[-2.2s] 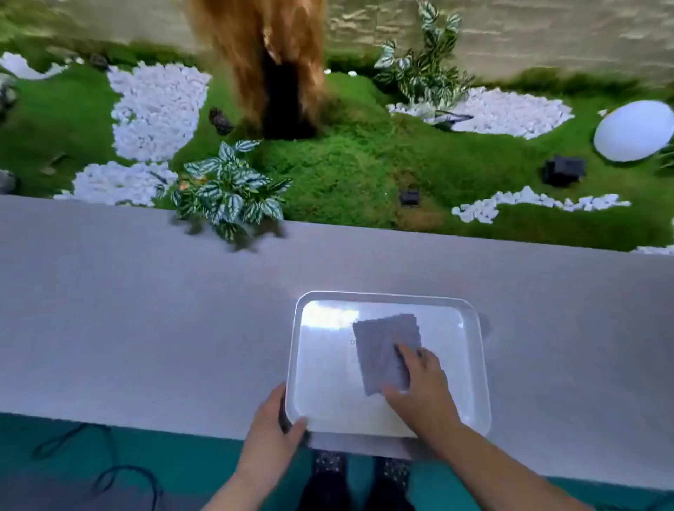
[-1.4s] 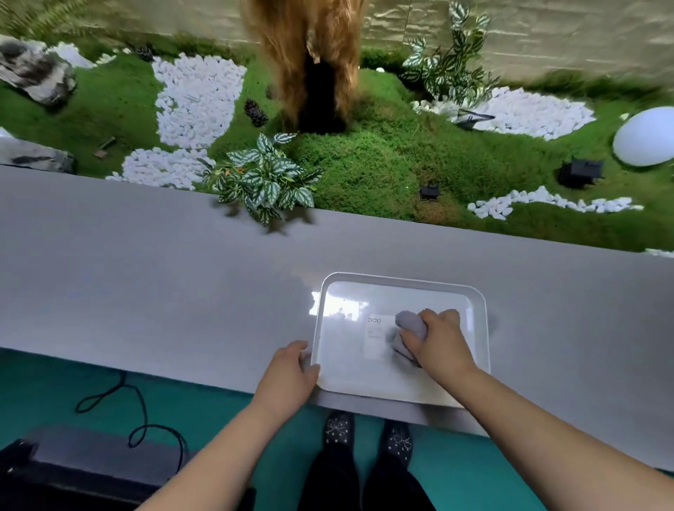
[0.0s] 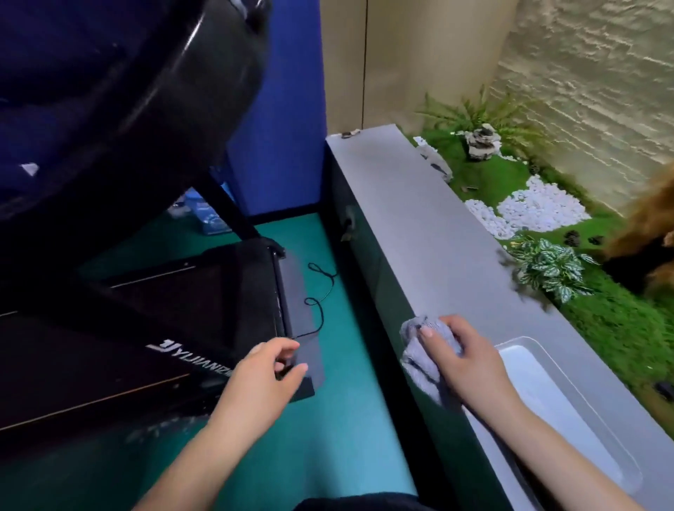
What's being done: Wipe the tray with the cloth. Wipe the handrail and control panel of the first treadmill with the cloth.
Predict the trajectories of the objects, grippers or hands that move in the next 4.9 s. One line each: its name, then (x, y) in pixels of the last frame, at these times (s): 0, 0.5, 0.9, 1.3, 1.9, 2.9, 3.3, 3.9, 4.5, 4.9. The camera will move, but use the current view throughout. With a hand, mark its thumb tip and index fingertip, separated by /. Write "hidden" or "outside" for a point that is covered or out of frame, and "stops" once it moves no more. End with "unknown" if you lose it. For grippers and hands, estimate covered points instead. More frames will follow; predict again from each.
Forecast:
gray cleaning cloth: (427, 356) (175, 344) outside (35, 183) outside outside outside outside outside outside
left hand: (304, 369)/(302, 349) (73, 357)/(75, 325) outside outside outside outside outside outside outside outside
right hand: (422, 330)/(426, 337) (181, 318)/(172, 321) outside (17, 177)/(48, 168) outside outside outside outside outside outside

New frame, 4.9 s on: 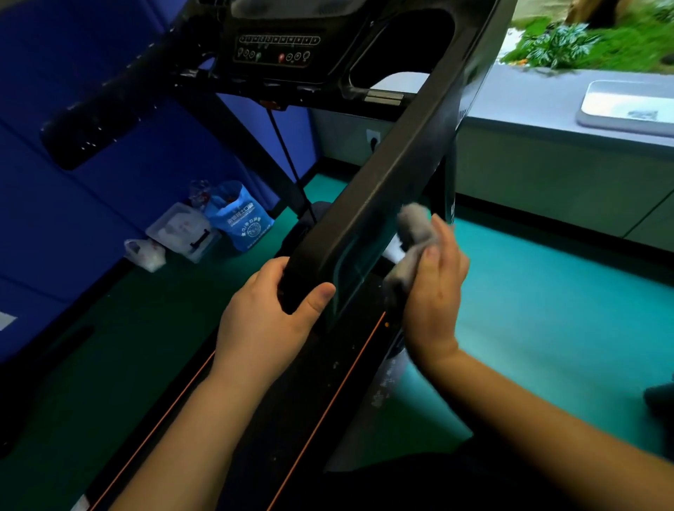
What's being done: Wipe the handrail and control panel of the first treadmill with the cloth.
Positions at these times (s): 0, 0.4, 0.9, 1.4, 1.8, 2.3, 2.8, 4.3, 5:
gray cleaning cloth: (411, 244) (353, 272) (409, 227) (431, 147) (440, 158) (445, 117) (493, 27) (369, 275) (337, 392)
left hand: (330, 286)/(301, 262) (329, 285)/(305, 259) (329, 274)/(300, 244) (351, 239)/(322, 223) (348, 241)/(319, 230) (346, 241)/(317, 227) (347, 240)/(317, 228) (342, 237)/(313, 221) (351, 399)/(336, 361)
right hand: (432, 247)/(426, 221) (347, 277)/(362, 244) (405, 237)/(422, 205) (430, 150)/(442, 129) (441, 160)/(455, 146) (446, 118)/(458, 95) (501, 27)/(506, 11) (369, 268)/(394, 233) (345, 394)/(318, 387)

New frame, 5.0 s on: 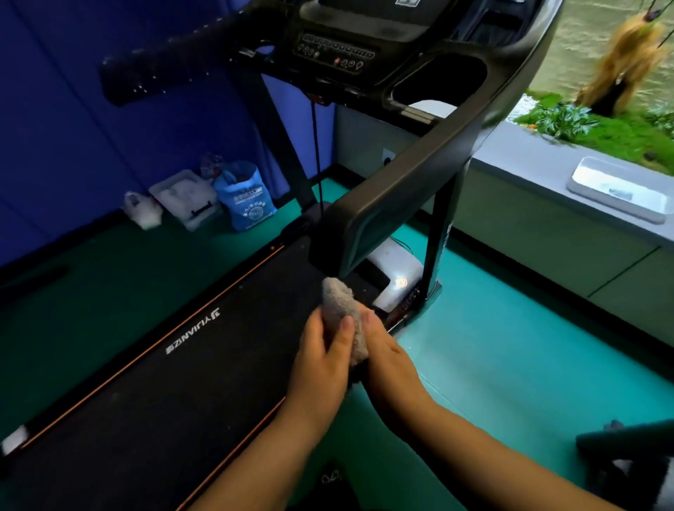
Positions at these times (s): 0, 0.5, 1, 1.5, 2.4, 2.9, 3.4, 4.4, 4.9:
gray cleaning cloth: (343, 316) (333, 230) (314, 242) (330, 208) (440, 134) (379, 184) (324, 220) (401, 162) (415, 107)
left hand: (356, 320)/(343, 300) (339, 235)/(316, 203) (314, 240)/(328, 228) (326, 211)/(343, 193) (432, 142)/(434, 147) (372, 185)/(388, 190) (315, 223)/(336, 222) (402, 145)/(418, 147) (406, 124)/(425, 115)
right hand: (354, 312)/(328, 311) (393, 251)/(394, 228) (362, 166)/(407, 158) (386, 165)/(417, 154) (389, 169)/(413, 152) (389, 166)/(414, 154) (390, 161)/(420, 158) (417, 134)/(450, 132) (420, 137)/(453, 130)

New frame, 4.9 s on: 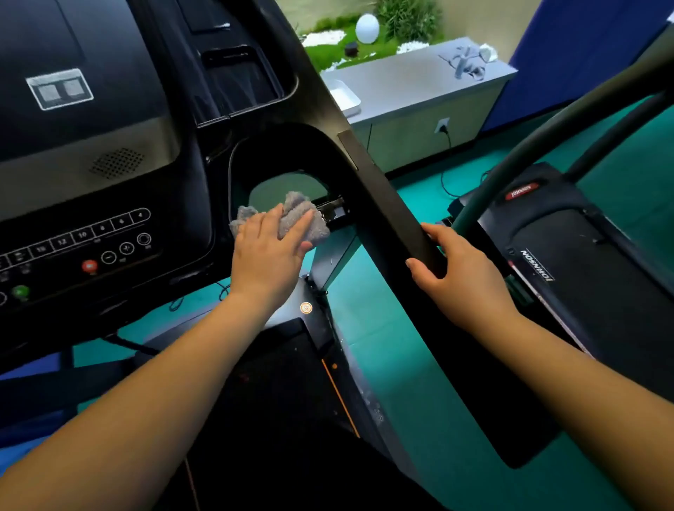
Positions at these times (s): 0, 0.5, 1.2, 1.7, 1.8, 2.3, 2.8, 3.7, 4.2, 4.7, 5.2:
gray cleaning cloth: (284, 217) (326, 206) (333, 208) (335, 209) (334, 210) (209, 227) (207, 188) (325, 111) (359, 165) (254, 151) (294, 205)
left hand: (304, 242)/(302, 214) (341, 222)/(325, 185) (340, 233)/(322, 198) (341, 227)/(326, 194) (338, 233)/(326, 192) (224, 252)/(207, 206) (234, 206)/(221, 165) (335, 120)/(346, 103) (363, 174)/(373, 156) (255, 185)/(262, 180) (292, 191)/(289, 201)
right hand: (411, 259)/(420, 224) (405, 258)/(421, 225) (402, 255)/(421, 226) (401, 254)/(421, 226) (400, 254)/(420, 225) (397, 253)/(417, 225) (382, 225)/(408, 207) stops

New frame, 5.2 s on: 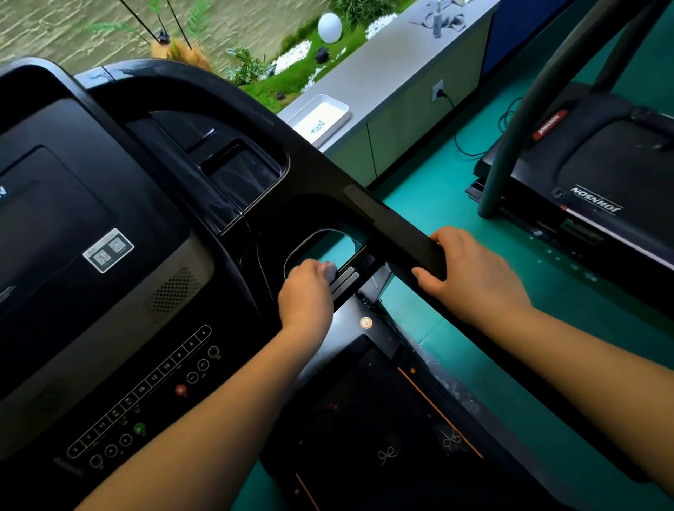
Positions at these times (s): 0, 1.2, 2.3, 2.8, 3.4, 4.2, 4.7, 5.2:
gray cleaning cloth: (325, 271) (325, 272) (312, 235) (347, 248) (344, 175) (202, 201) (113, 91) (185, 74)
left hand: (319, 260)/(319, 267) (335, 284)/(324, 267) (293, 243)/(291, 243) (339, 229)/(336, 240) (351, 200)/(345, 187) (211, 220)/(195, 196) (113, 109)/(96, 96) (198, 85)/(191, 78)
right hand: (415, 267)/(434, 245) (414, 268)/(434, 248) (414, 268)/(434, 249) (414, 266)/(435, 247) (414, 267)/(434, 247) (366, 228)/(384, 207) (361, 225)/(380, 210) (358, 223)/(377, 210)

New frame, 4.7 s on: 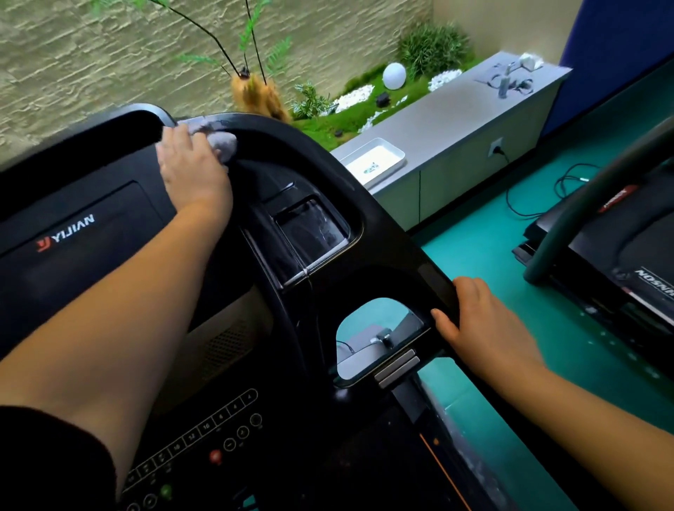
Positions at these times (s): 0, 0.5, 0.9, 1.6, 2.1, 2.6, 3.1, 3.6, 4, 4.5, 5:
gray cleaning cloth: (209, 139) (277, 130) (389, 235) (240, 152) (297, 186) (297, 195) (253, 195) (273, 226) (255, 187) (306, 198) (304, 199)
left hand: (206, 156)/(193, 141) (287, 142)/(280, 133) (392, 252)/(395, 241) (242, 169)/(240, 170) (288, 201)/(294, 192) (289, 202)/(294, 195) (241, 207)/(243, 203) (258, 232)/(273, 232) (242, 203)/(255, 179) (303, 200)/(313, 194) (304, 209)/(312, 198)

